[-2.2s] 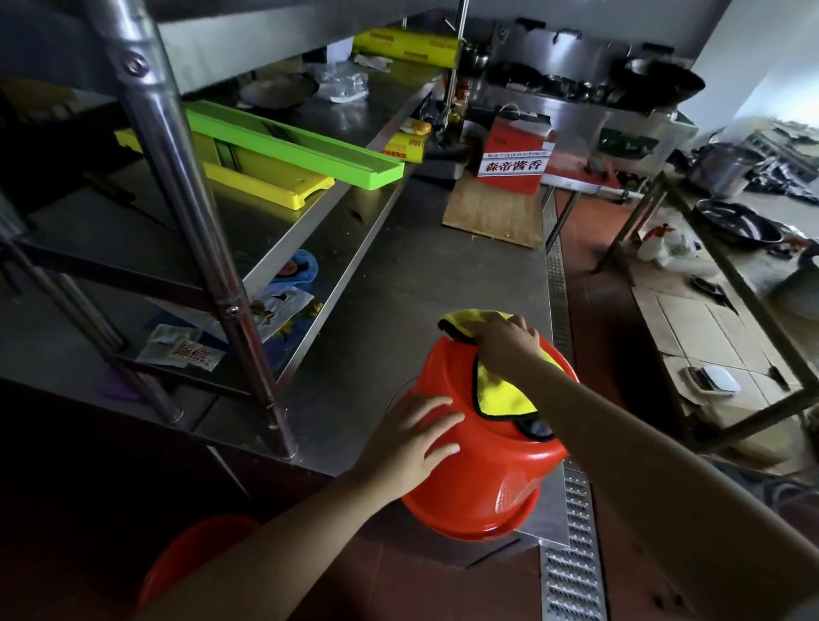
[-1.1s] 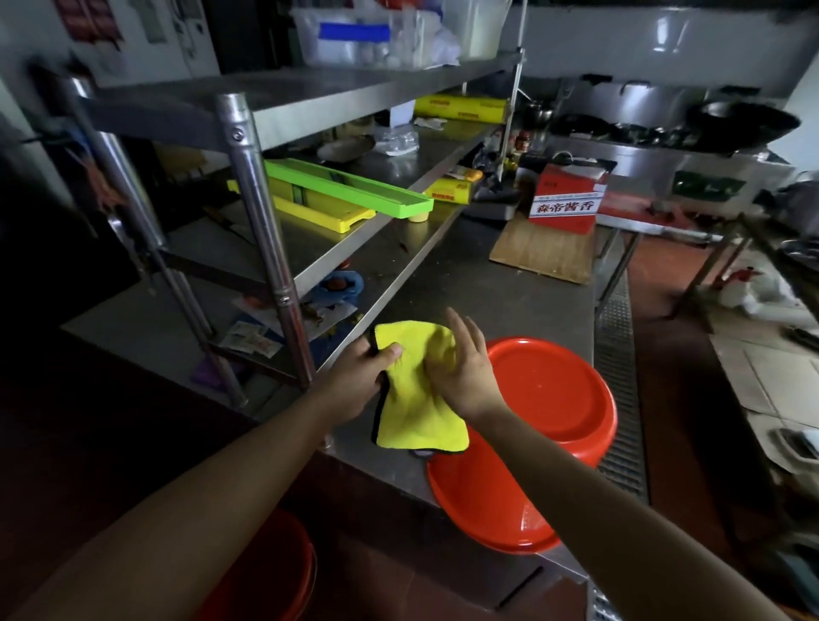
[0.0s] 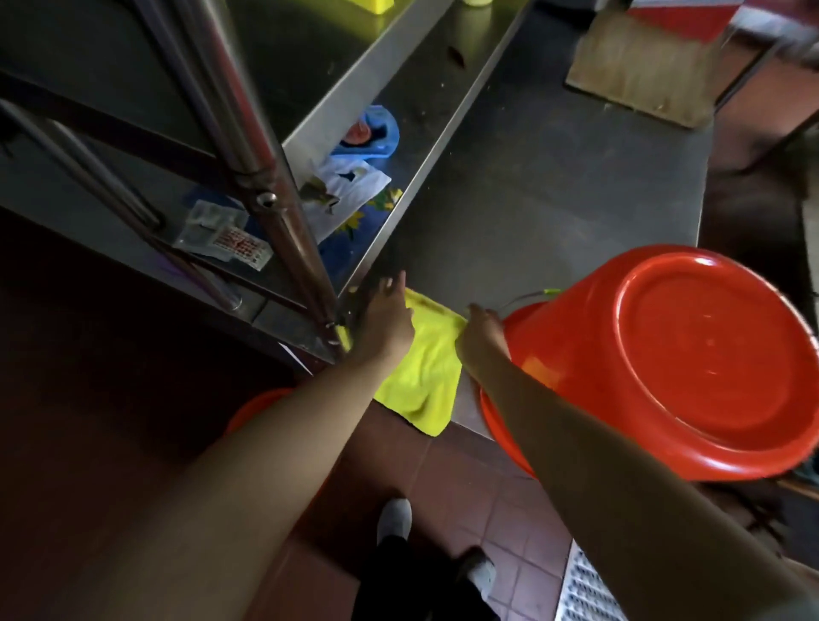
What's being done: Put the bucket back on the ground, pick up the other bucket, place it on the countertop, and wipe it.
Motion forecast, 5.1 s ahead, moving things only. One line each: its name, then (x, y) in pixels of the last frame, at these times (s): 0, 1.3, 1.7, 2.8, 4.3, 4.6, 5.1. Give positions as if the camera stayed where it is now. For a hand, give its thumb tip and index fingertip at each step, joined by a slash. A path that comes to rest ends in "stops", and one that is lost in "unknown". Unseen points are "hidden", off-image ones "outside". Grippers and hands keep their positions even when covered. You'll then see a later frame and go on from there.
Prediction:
red plastic bucket: (659, 371) (617, 393) (631, 386) (630, 418) (540, 537) (492, 607) outside
left hand: (409, 307)/(400, 274) (675, 362)/(609, 290) (691, 357)/(606, 281) (649, 531)/(601, 379) outside/(599, 539) outside outside
right hand: (473, 337)/(466, 314) (741, 401)/outside (813, 375)/outside (766, 536)/(789, 418) (750, 430)/(754, 457) (687, 546)/(703, 568) outside

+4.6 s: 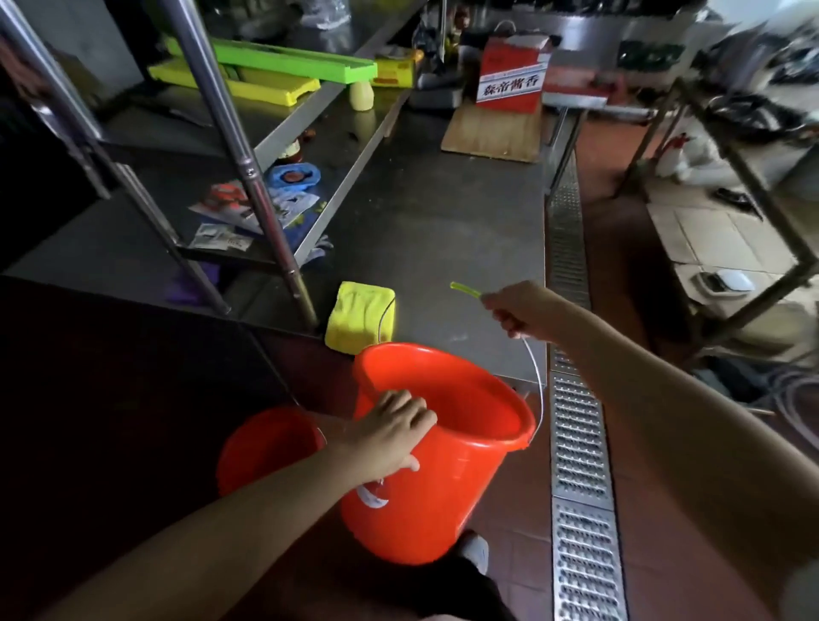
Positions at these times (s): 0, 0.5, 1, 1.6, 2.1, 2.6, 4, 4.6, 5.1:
red plastic bucket: (435, 455) (414, 502) (424, 508) (437, 504) (438, 487) stops
red plastic bucket: (266, 451) (266, 451) (266, 451) (266, 451) (266, 451) (266, 451) (267, 459) (261, 470) (294, 431)
left hand: (413, 480)/(422, 427) (359, 549)/(362, 497) (393, 482)/(399, 453) (422, 483)/(423, 485) (425, 475)/(419, 483) (389, 494)/(392, 491) (217, 453)/(220, 458) (186, 449)/(198, 456) (191, 395)/(208, 409)
right hand: (481, 305)/(490, 311) (408, 468)/(411, 482) (433, 475)/(435, 486) (457, 492)/(457, 499) (460, 483)/(465, 499) (437, 500)/(428, 505) (312, 446)/(309, 450) (320, 424)/(318, 450) (367, 367)/(369, 400)

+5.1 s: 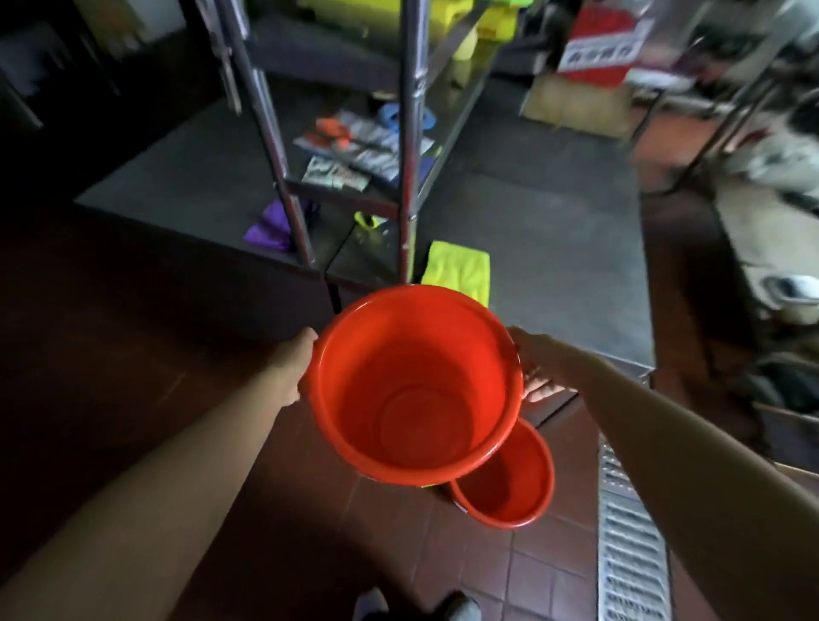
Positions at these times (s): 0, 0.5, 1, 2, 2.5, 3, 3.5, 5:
red plastic bucket: (416, 384) (559, 288) (620, 232) (629, 223) (629, 223) (629, 223) (629, 223) (611, 235)
yellow rag with black trim: (457, 270) (457, 270) (457, 270) (460, 282) (453, 296) (444, 297) (491, 252) (659, 295)
left hand: (315, 334)/(329, 352) (470, 190)/(470, 206) (563, 159)/(570, 166) (464, 214)/(473, 223) (441, 300)/(445, 285) (430, 303)/(436, 294) (482, 204)/(481, 158) (548, 247)/(575, 236)
right hand: (511, 322)/(503, 359) (718, 249)/(721, 274) (750, 218)/(735, 229) (501, 206)/(502, 218) (472, 282)/(481, 284) (453, 259)/(457, 268) (510, 200)/(525, 206) (623, 275)/(631, 256)

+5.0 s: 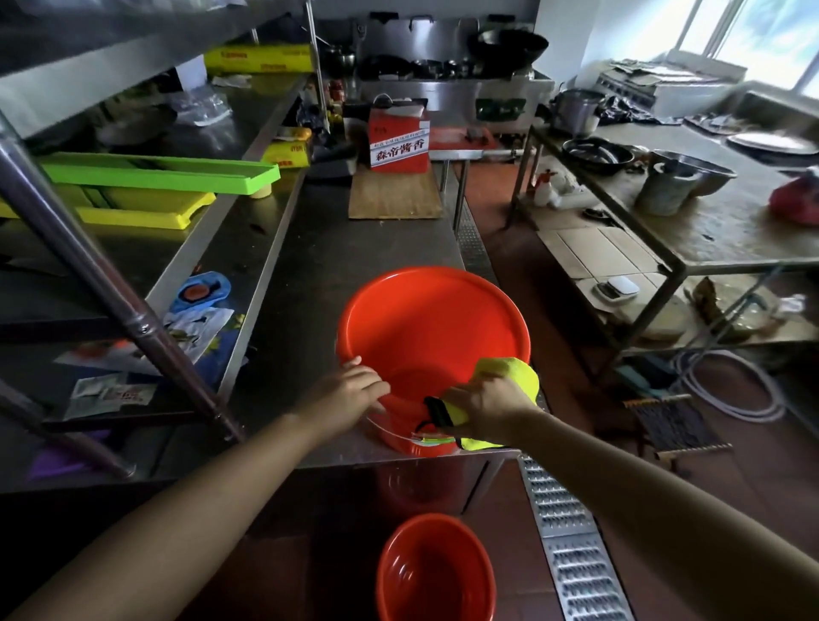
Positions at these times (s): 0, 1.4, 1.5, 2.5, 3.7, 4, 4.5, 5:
red plastic bucket: (433, 356) (430, 351) (429, 350) (429, 351) (427, 345) (428, 344) (430, 338) (436, 331)
yellow rag with black trim: (493, 399) (491, 391) (490, 393) (501, 384) (489, 393) (497, 378) (499, 370) (502, 365)
left hand: (366, 410)/(387, 393) (375, 394)/(385, 382) (401, 409)/(403, 389) (394, 409)/(399, 382) (419, 406)/(421, 387) (360, 378)/(375, 362) (379, 373)/(391, 358) (388, 364)/(402, 354)
right hand: (438, 428)/(443, 396) (451, 421)/(454, 381) (450, 423)/(446, 380) (465, 417)/(463, 380) (452, 420)/(449, 380) (474, 399)/(466, 368) (478, 394)/(469, 360) (474, 385)/(466, 355)

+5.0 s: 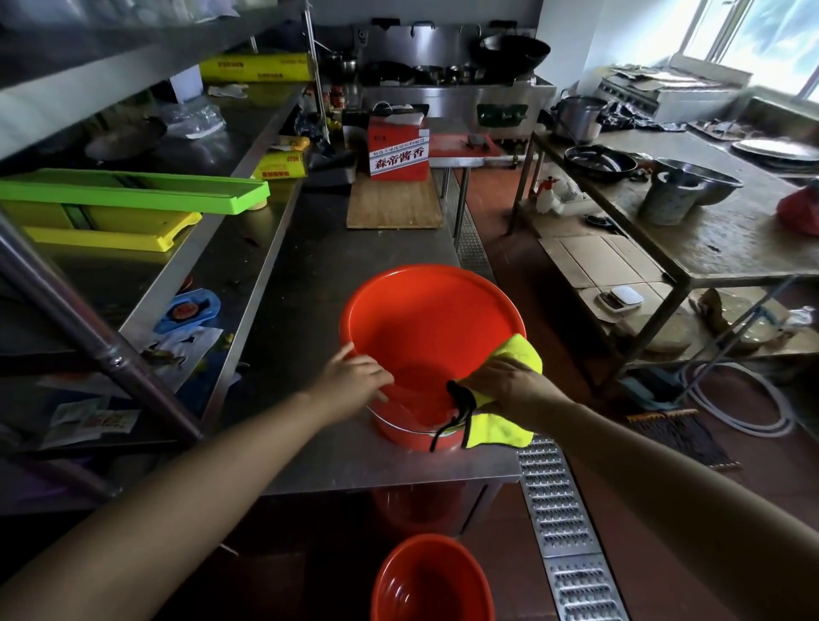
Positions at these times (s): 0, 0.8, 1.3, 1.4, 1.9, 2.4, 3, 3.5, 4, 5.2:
red plastic bucket: (431, 352) (469, 410) (477, 422) (486, 425) (486, 418) (491, 423) (484, 412) (487, 426) (508, 426) (508, 433)
yellow rag with black trim: (498, 394) (525, 528) (507, 518) (508, 525) (512, 520) (545, 491) (503, 519) (484, 478) (467, 468) (495, 500)
left hand: (379, 390)/(394, 379) (415, 540)/(396, 513) (428, 526)/(425, 497) (431, 532)/(429, 502) (437, 526)/(434, 501) (419, 546)/(419, 536) (417, 532)/(414, 523) (420, 529)/(420, 507) (422, 545)/(426, 515) (444, 537)/(428, 523)
right hand: (469, 414)/(461, 381) (474, 522)/(463, 494) (464, 534)/(458, 506) (469, 529)/(460, 503) (467, 530)/(475, 493) (490, 483)/(478, 455) (457, 514)/(451, 477) (447, 462)/(446, 445) (427, 453)/(426, 439) (462, 493)/(453, 466)

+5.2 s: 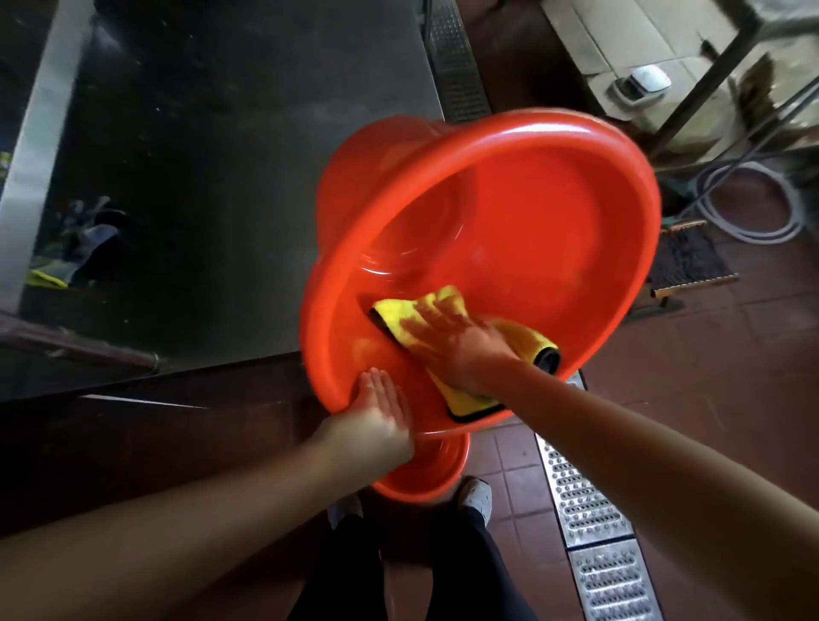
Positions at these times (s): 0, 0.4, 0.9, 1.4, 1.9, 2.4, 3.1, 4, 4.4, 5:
red plastic bucket: (476, 266) (457, 259) (448, 240) (455, 231) (445, 251) (417, 252) (407, 216) (433, 255) (430, 247) (440, 264)
yellow rag with black trim: (461, 351) (481, 393) (445, 326) (436, 324) (437, 396) (493, 357) (460, 367) (424, 341) (417, 311) (427, 332)
left hand: (384, 410)/(368, 392) (373, 406)/(359, 387) (370, 415)/(360, 381) (361, 403)/(352, 382) (332, 403)/(329, 390) (302, 392)/(295, 354) (390, 400)/(353, 330) (330, 424)/(311, 390) (323, 438)/(312, 405) (335, 442)/(304, 400)
right hand: (418, 347)/(407, 316) (423, 380)/(417, 341) (394, 315)/(392, 294) (383, 310)/(384, 293) (382, 434)/(395, 350) (488, 434)/(448, 364) (392, 391)/(391, 326) (381, 340)/(372, 305) (379, 306)/(371, 283) (378, 319)/(380, 298)

